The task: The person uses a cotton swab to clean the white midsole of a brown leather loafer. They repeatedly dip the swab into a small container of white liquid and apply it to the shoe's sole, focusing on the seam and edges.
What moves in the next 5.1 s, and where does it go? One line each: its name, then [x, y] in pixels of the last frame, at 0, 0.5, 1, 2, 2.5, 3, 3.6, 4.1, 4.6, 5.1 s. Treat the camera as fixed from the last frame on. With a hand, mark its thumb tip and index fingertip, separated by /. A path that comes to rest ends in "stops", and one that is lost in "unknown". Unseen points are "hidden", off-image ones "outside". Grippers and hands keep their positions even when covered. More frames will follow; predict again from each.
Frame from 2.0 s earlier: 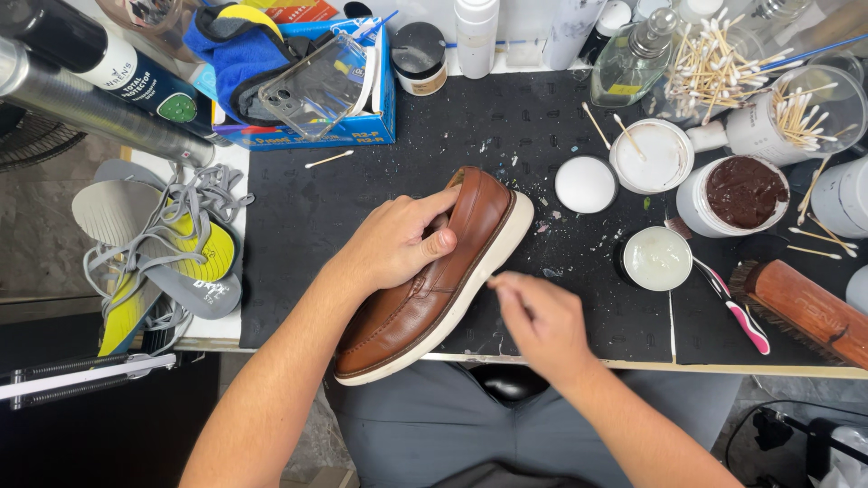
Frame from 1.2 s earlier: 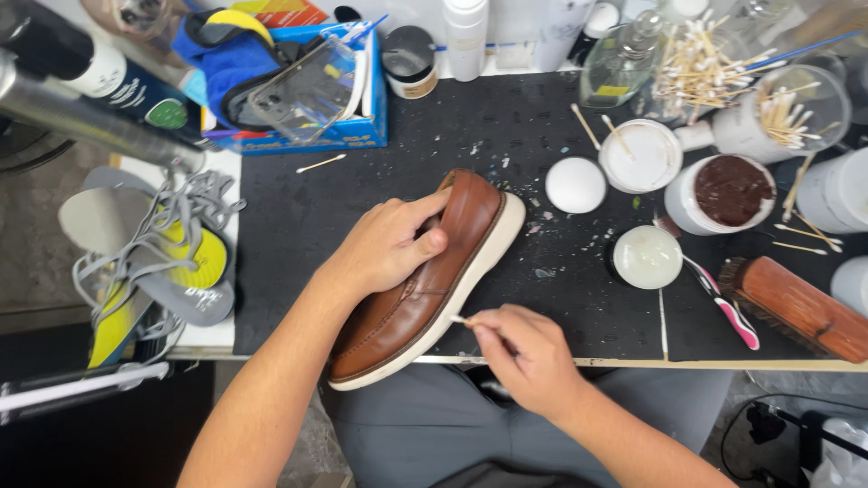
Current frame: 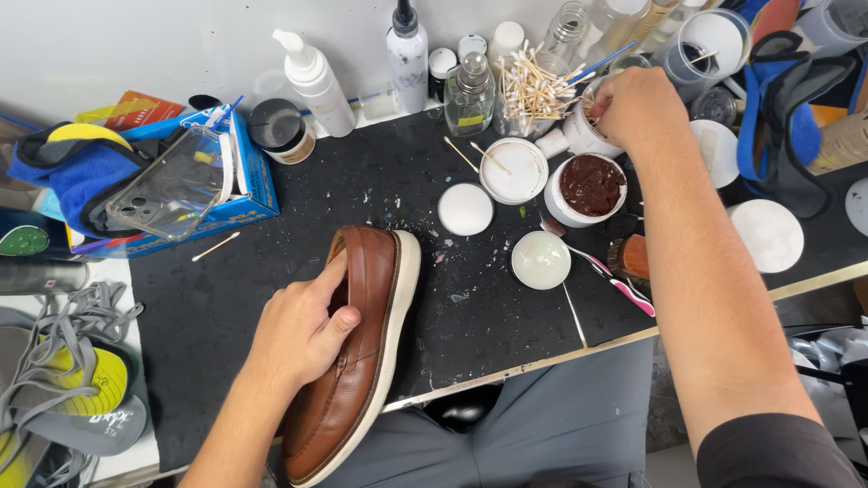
brown leather loafer: [354, 359] [351, 357] [352, 354] [350, 354] [351, 354] [349, 357] [347, 352] [345, 345] [342, 336] [339, 337]
wooden cotton swab: hidden [608, 102] hidden hidden hidden hidden [494, 51] [452, 184] [410, 317] [406, 358]
left hand: [365, 311]/[347, 249] [360, 307]/[345, 252] [363, 308]/[345, 250] [357, 313]/[345, 251] [357, 313]/[344, 251] [358, 312]/[344, 250] [363, 300]/[344, 246] [355, 285]/[340, 243] stops
right hand: [606, 122]/[594, 113] [615, 105]/[624, 94] [481, 84]/[483, 50] [466, 79]/[477, 59] [466, 83]/[474, 63] [467, 86]/[476, 63] [514, 53]/[502, 45] [483, 73]/[471, 60] [432, 327]/[430, 315] [404, 360]/[403, 351]

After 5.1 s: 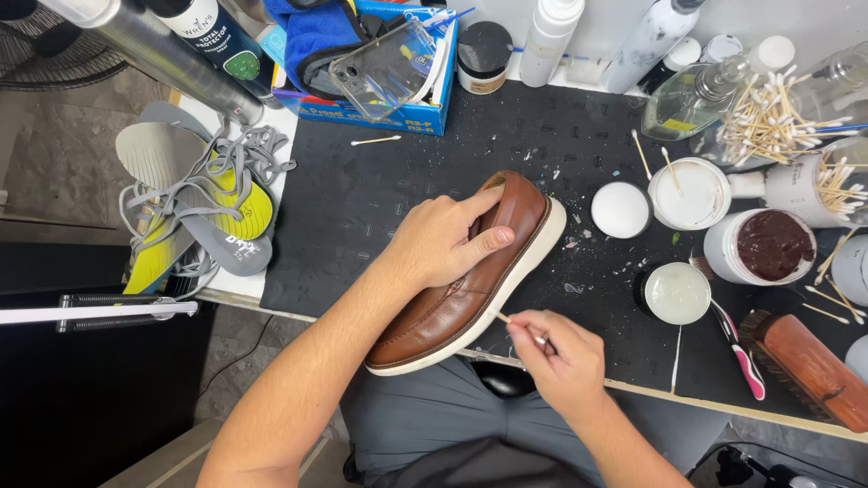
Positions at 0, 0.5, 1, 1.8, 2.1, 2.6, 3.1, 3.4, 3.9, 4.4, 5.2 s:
wooden cotton swab: [517, 325] [523, 318] [515, 325] [527, 322] [526, 318] [509, 336] [520, 328] [510, 341] [478, 361] [488, 357] [462, 366]
left hand: [516, 237]/[501, 192] [517, 238]/[500, 195] [515, 236]/[500, 193] [518, 216]/[490, 170] [517, 218]/[488, 174] [519, 225]/[487, 173] [521, 227]/[489, 174] [521, 227]/[487, 174] [516, 217]/[487, 172] stops
right hand: [513, 326]/[517, 318] [525, 323]/[525, 316] [518, 327]/[515, 321] [532, 323]/[531, 320] [526, 319]/[529, 313] [507, 336]/[514, 328] [514, 329]/[516, 322] [504, 340]/[507, 338] [480, 363]/[484, 358] [476, 354]/[479, 353] [465, 364]/[466, 359]

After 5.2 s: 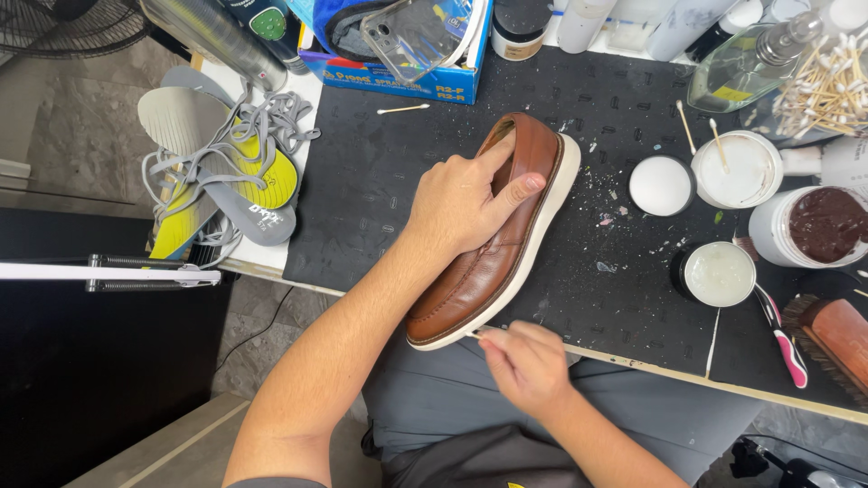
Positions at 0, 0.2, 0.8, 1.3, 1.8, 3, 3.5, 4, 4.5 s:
wooden cotton swab: [484, 339] [513, 323] [557, 321] [521, 327] [540, 302] [500, 337] outside [865, 32] [592, 239]
left hand: [544, 180]/[514, 140] [544, 178]/[510, 144] [577, 172]/[508, 121] [542, 156]/[500, 118] [506, 139]/[489, 123] [499, 134]/[490, 118] [525, 155]/[496, 123] [524, 153]/[493, 121] [500, 143]/[500, 117]
right hand: [487, 337]/[489, 331] [513, 319]/[512, 315] [552, 321]/[553, 311] [525, 330]/[527, 320] [531, 305]/[535, 290] [503, 340]/[506, 332] outside [844, 43]/[859, 39] [593, 243]/[595, 237]

